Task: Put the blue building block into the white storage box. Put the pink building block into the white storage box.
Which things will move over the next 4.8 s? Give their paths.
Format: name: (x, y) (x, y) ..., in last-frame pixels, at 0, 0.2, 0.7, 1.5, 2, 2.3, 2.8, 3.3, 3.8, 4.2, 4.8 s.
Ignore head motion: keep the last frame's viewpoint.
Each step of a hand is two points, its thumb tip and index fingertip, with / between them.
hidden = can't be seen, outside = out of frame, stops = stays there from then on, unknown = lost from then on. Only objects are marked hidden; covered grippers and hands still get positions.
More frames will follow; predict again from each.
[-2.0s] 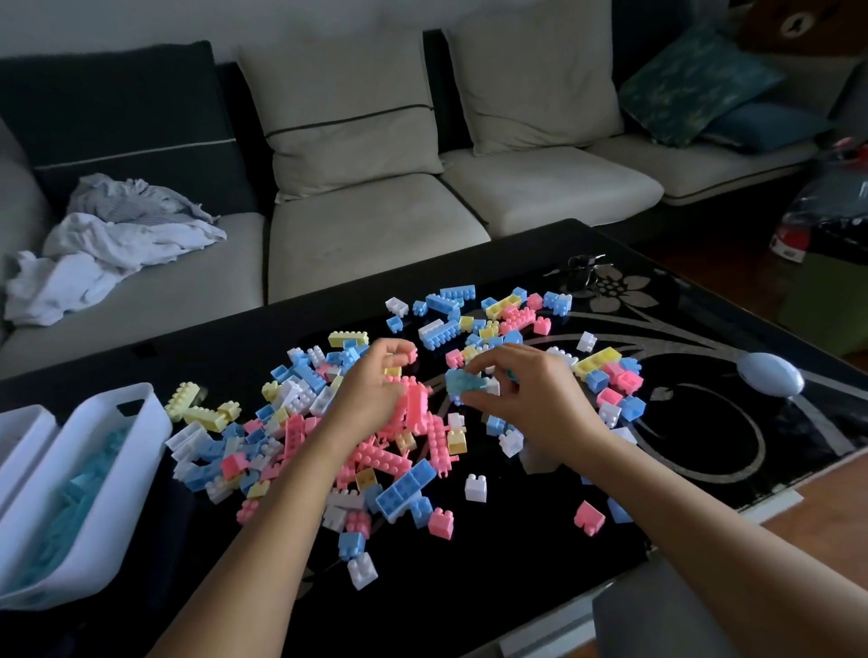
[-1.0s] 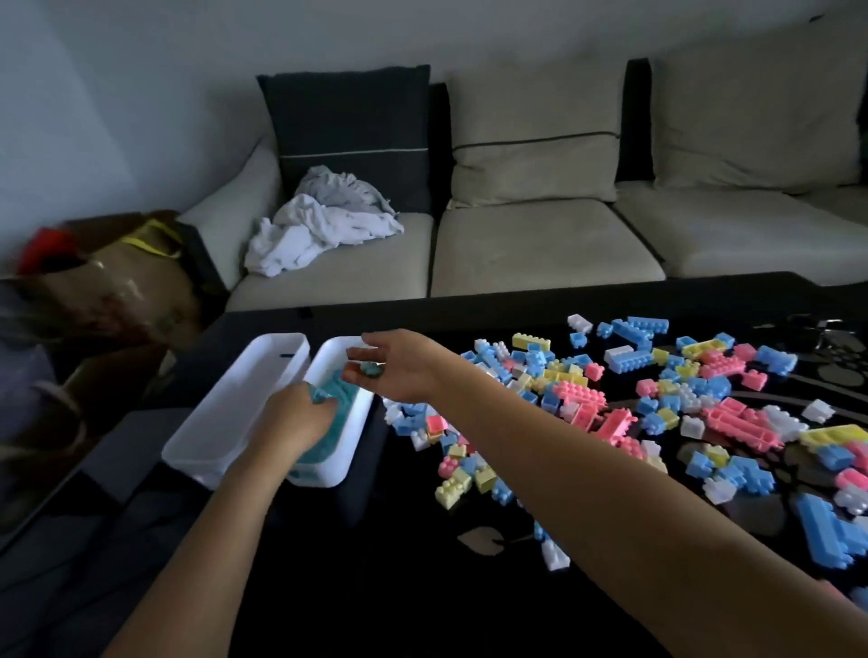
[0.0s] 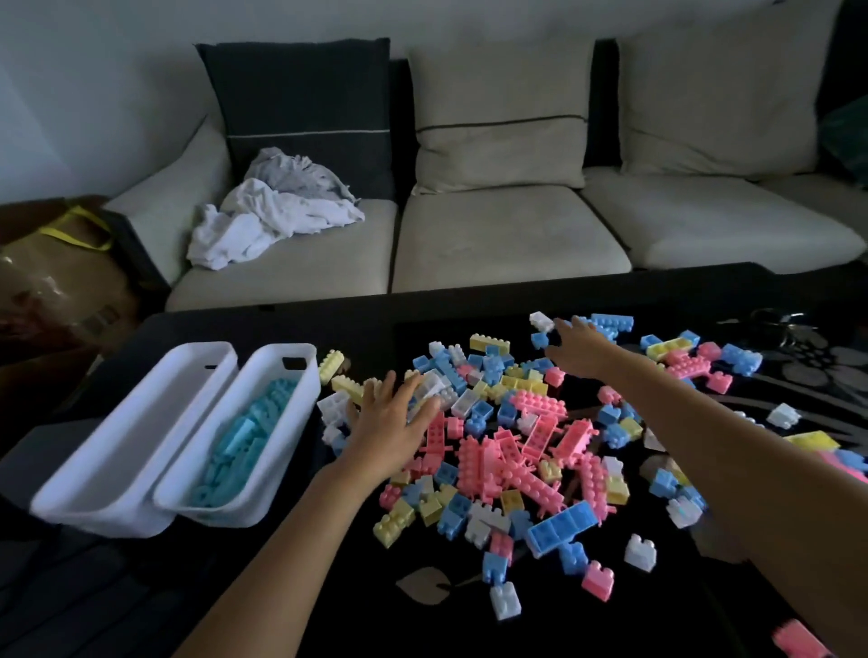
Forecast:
white storage box with teal blocks: (244, 434) (244, 434) (244, 434) (244, 434) (244, 434) (244, 434) (237, 436) (136, 461) stops
white storage box for pink blocks: (136, 434) (136, 434) (136, 434) (136, 434) (136, 434) (143, 436) (125, 442) (45, 421) (161, 353) (248, 397) (264, 445)
empty white storage box: hidden hidden hidden hidden (100, 530) (100, 530) (100, 530) (11, 539) (42, 464) stops
left hand: (436, 397)/(421, 370) (425, 383)/(419, 374) (432, 382)/(426, 379) (322, 402)/(336, 396) (84, 431)/(78, 400) (97, 444)/(90, 442) (53, 445)/(49, 458) outside (99, 374)/(124, 381) (183, 404)/(214, 385) (212, 448)/(228, 413)
right hand: (550, 344)/(559, 324) (542, 353)/(537, 343) (628, 336)/(603, 316) (421, 326)/(412, 317) (274, 373)/(271, 367) (340, 395)/(338, 386) (291, 434)/(293, 398) (187, 503)/(205, 424) (289, 410)/(310, 390) (313, 483)/(322, 440) (384, 478)/(377, 435)

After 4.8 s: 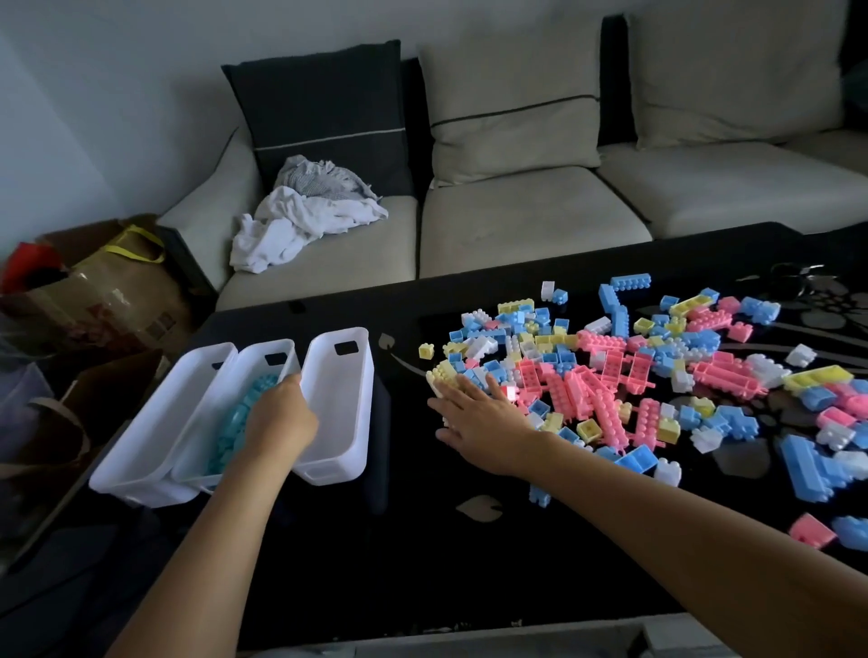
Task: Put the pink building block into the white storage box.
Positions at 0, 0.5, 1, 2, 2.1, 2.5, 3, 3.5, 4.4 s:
small pink block: hidden hidden (519, 381) (414, 372) (368, 376) (310, 407) (344, 443) hidden hidden
handful of pink blocks: (572, 393) (572, 393) (573, 404) (608, 348) (588, 338) (396, 354) (338, 407) stops
small pink blocks: hidden hidden hidden (489, 454) (489, 454) (489, 454) (489, 454) (489, 453) (467, 432)
left hand: (293, 407)/(301, 380) (496, 379)/(501, 346) (529, 389)/(531, 382) (424, 372)/(432, 355) (374, 375)/(378, 358) (311, 410)/(324, 387) (298, 406)/(320, 387) (480, 452)/(507, 440) (479, 431)/(482, 418)
right hand: (437, 426)/(427, 393) (611, 415)/(559, 366) (619, 425)/(540, 393) (589, 352)/(590, 335) (570, 343)/(569, 337) (377, 342)/(380, 352) (352, 348)/(347, 340) (558, 388)/(526, 386) (557, 382)/(540, 371)

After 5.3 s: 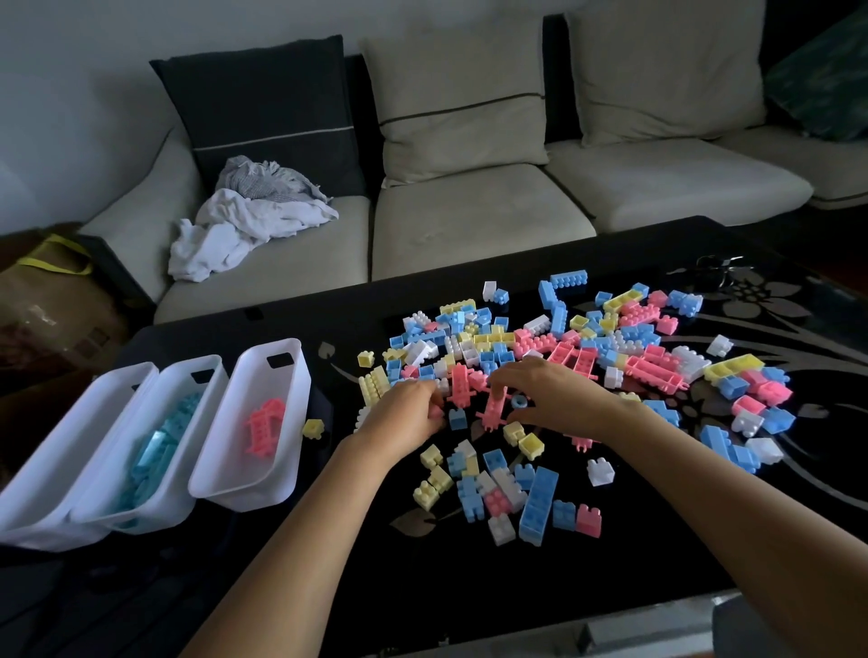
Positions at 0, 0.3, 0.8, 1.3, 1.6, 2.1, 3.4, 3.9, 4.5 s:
small pink blocks: (439, 396) (434, 409) (236, 387) hidden hidden hidden hidden hidden hidden
handful of pink blocks: (494, 406) (490, 406) (371, 342) (265, 399) hidden hidden hidden hidden hidden
pink blocks: hidden hidden hidden hidden (467, 387) (467, 387) (467, 387) (469, 385) (493, 387)
handful of long pink blocks: hidden hidden hidden hidden hidden (535, 383) (460, 366) (522, 368) (531, 383)
left hand: (440, 416)/(439, 408) (440, 415)/(432, 409) (234, 381)/(237, 401) (245, 427)/(252, 447) (320, 393)/(334, 378) (557, 433)/(531, 418) (170, 372)/(184, 366) (460, 398)/(455, 371) (468, 389)/(483, 356)
right hand: (504, 411)/(490, 392) (498, 407)/(481, 389) (354, 337)/(356, 354) (252, 374)/(269, 371) (380, 368)/(395, 377) (580, 404)/(554, 392) (442, 370)/(433, 360) (501, 379)/(500, 352) (534, 388)/(531, 361)

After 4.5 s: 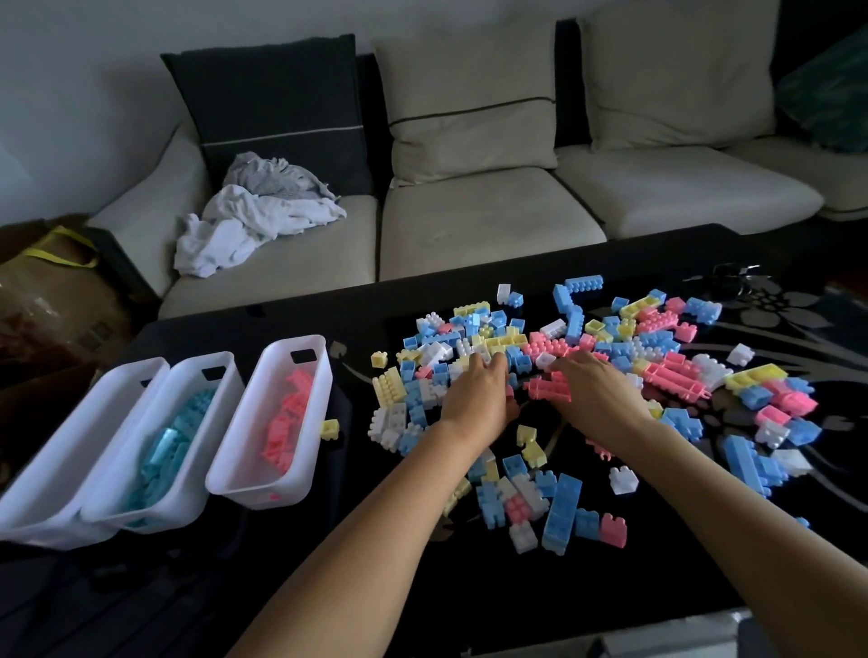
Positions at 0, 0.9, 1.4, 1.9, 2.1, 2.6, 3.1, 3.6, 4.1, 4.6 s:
pink blocks: (509, 391) (482, 356) (278, 386) (284, 397) hidden hidden hidden hidden hidden hidden
handful of long pink blocks: (549, 388) (549, 334) (347, 360) hidden hidden hidden hidden hidden hidden hidden
long pink block: hidden hidden hidden hidden hidden (538, 346) (556, 347) (520, 281) (288, 362) (245, 442)
bunch of long pink blocks: hidden hidden (562, 371) (562, 371) (564, 366) (570, 353) (626, 313) (639, 312) (443, 356) (254, 378)
left hand: (485, 393)/(501, 360) (501, 352)/(487, 344) (285, 379)/(274, 382) (280, 384)/(277, 394) (365, 374)/(360, 358) (519, 341)/(538, 336) (556, 350)/(552, 337) (527, 288)/(521, 285) (296, 362)/(290, 374) (274, 463)/(262, 456)
right hand: (553, 393)/(550, 365) (548, 341)/(552, 339) (333, 360)/(352, 371) (341, 354)/(334, 349) (455, 346)/(450, 324) (574, 379)/(537, 348) (616, 319)/(613, 297) (620, 304)/(609, 313) (443, 339)/(432, 350) (256, 360)/(261, 364)

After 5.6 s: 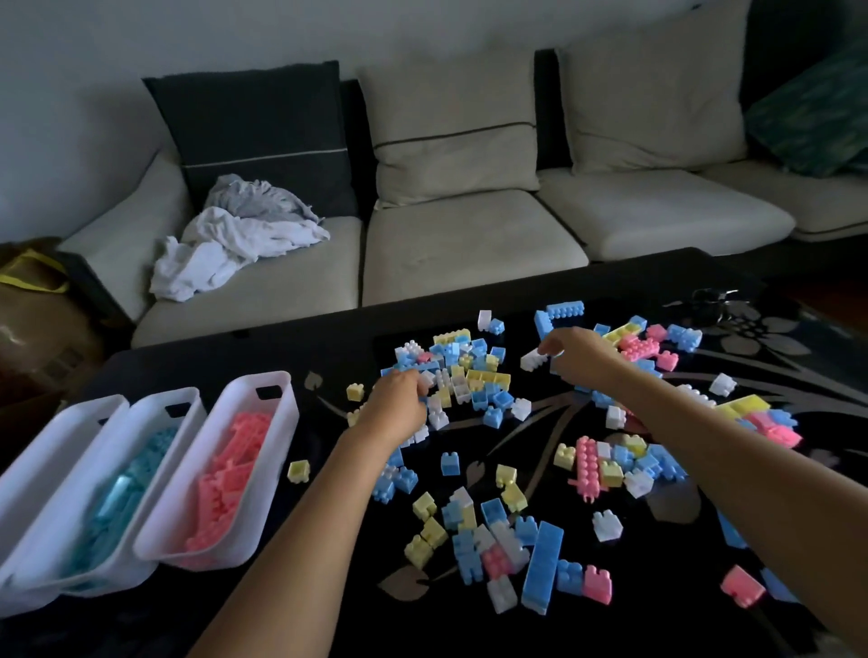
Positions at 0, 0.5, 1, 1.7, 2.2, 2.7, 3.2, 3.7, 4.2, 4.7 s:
small pink blocks: (422, 389) (413, 374) (403, 358) (420, 353) (430, 349) hidden hidden hidden hidden hidden
small pink block: (561, 380) (557, 383) (523, 395) (516, 382) (518, 331) (477, 330) hidden hidden hidden hidden
long pink studded block: (587, 468) (587, 468) (587, 468) (587, 468) (587, 468) (587, 468) (587, 468) (587, 468) (587, 468) (584, 448)
left hand: (412, 399)/(425, 388) (397, 414)/(409, 401) (402, 359)/(415, 350) (438, 354)/(437, 351) (439, 348)/(434, 364) (299, 363)/(308, 384) (226, 465)/(236, 476) (447, 450)/(441, 455) (629, 620)/(630, 559) (594, 576)/(588, 529)
right hand: (561, 359)/(541, 350) (563, 377)/(558, 376) (519, 396)/(508, 386) (513, 379)/(504, 379) (518, 325)/(509, 314) (452, 345)/(458, 347) (271, 413)/(259, 401) (412, 317)/(426, 346) (608, 476)/(562, 449) (585, 472)/(559, 445)

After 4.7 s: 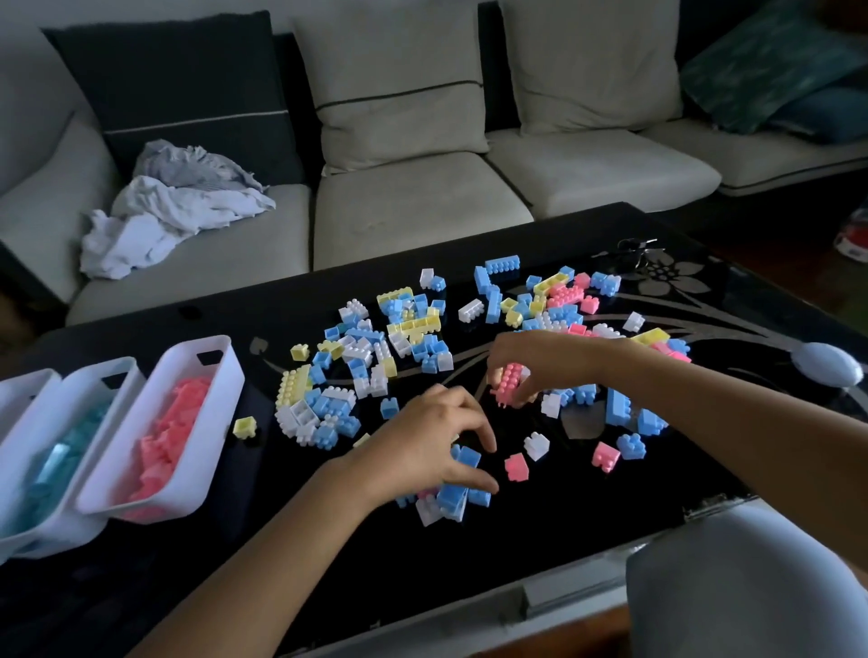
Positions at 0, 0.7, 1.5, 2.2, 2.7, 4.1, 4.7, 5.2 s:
long pink studded block: (509, 384) (456, 364) (394, 342) (172, 400) (172, 400) (172, 400) (172, 400) hidden
small pink block: (517, 467) (506, 453) (355, 307) hidden hidden hidden hidden hidden
small pink block: hidden (424, 484) (235, 379) hidden hidden hidden hidden hidden
long pink blocks: (575, 348) (575, 348) (575, 348) (575, 348) (575, 348) (583, 351) (491, 301) (189, 377)
handful of small pink blocks: (669, 359) (669, 359) (669, 359) (669, 359) (669, 359) (655, 329) (613, 312) (345, 334)
left hand: (504, 483)/(502, 448) (441, 481)/(439, 454) (243, 379)/(246, 374) (158, 423)/(162, 413) (478, 440)/(493, 424) (564, 350)/(582, 338) (492, 275)/(496, 319) (191, 360)/(210, 386)
right hand: (508, 404)/(487, 383) (510, 484)/(492, 454) (336, 336)/(343, 340) (187, 320)/(193, 305) (512, 323)/(514, 329) (639, 333)/(648, 301) (605, 294)/(586, 294) (327, 317)/(312, 328)

